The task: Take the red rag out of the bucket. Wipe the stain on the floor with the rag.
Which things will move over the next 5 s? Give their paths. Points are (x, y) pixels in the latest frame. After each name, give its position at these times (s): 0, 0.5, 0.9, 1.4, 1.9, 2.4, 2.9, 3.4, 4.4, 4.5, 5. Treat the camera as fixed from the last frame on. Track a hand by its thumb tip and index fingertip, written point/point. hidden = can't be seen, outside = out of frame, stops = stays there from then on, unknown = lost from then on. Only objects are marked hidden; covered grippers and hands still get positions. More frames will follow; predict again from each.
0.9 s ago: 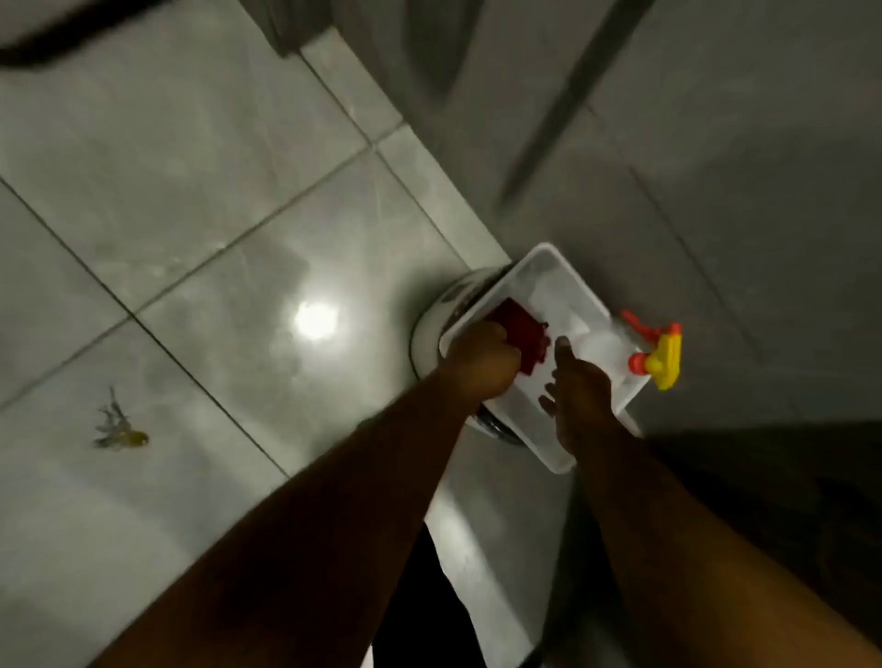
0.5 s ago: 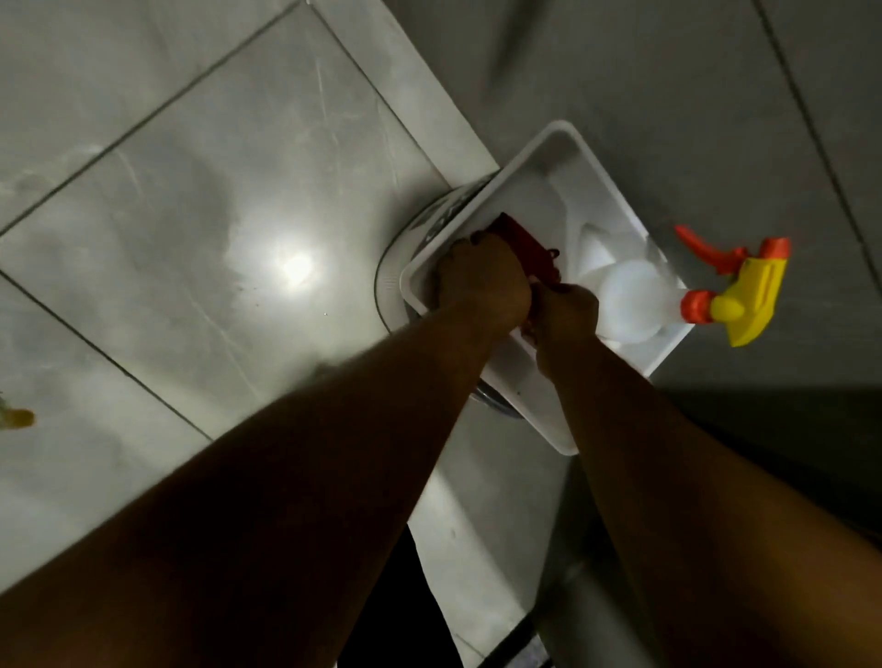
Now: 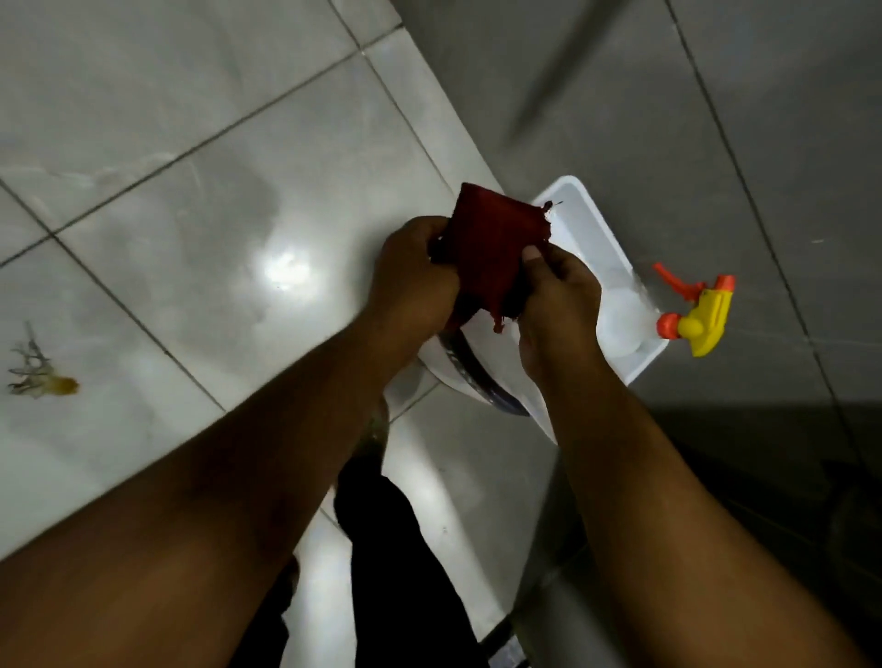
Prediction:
red rag: (492, 252) (73, 367) (19, 415) (47, 394) (18, 375) (47, 328) (55, 316) outside outside (32, 336) outside
left hand: (463, 260)/(461, 219) (34, 425)/(37, 384) outside outside (6, 477)/outside outside outside outside outside outside outside
right hand: (531, 249)/(528, 241) (96, 334)/(118, 315) (27, 382)/(31, 376) (59, 425)/(49, 388) (19, 407)/(6, 373) (29, 353)/(30, 313) (72, 346)/(58, 310) outside (28, 423)/outside (66, 369)/(51, 331) outside

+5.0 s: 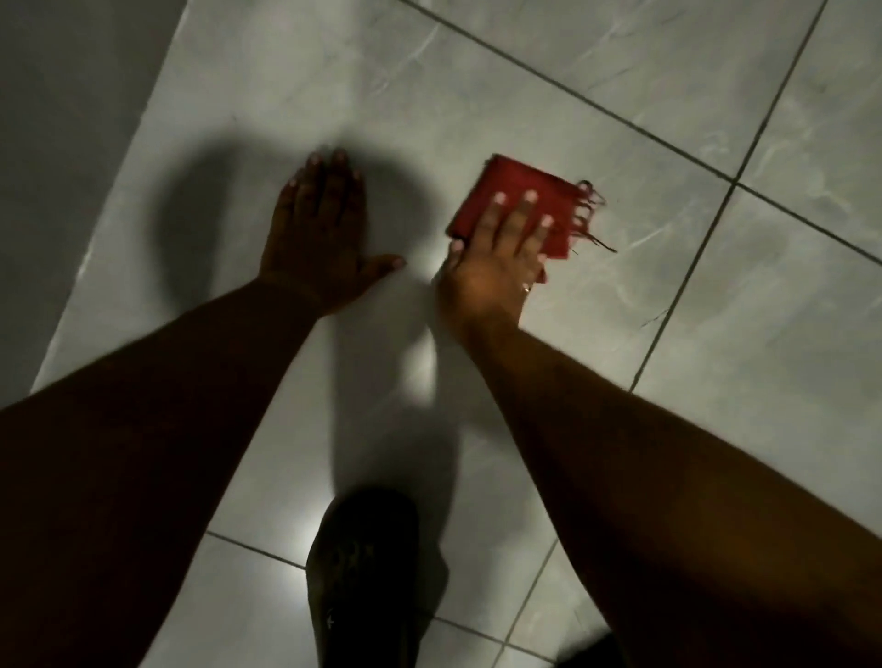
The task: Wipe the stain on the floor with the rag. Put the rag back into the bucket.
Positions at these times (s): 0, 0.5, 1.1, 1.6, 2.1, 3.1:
red rag: (518, 215) (655, 337) (641, 313) (599, 204) (541, 280) outside
left hand: (397, 258)/(352, 169) (410, 263)/(354, 185) (408, 260)/(364, 183) (413, 263)/(380, 197) (424, 263)/(398, 206) outside
right hand: (458, 241)/(502, 197) (597, 324)/(657, 320) (589, 337)/(639, 300) (547, 259)/(588, 191) (536, 305)/(544, 259) outside

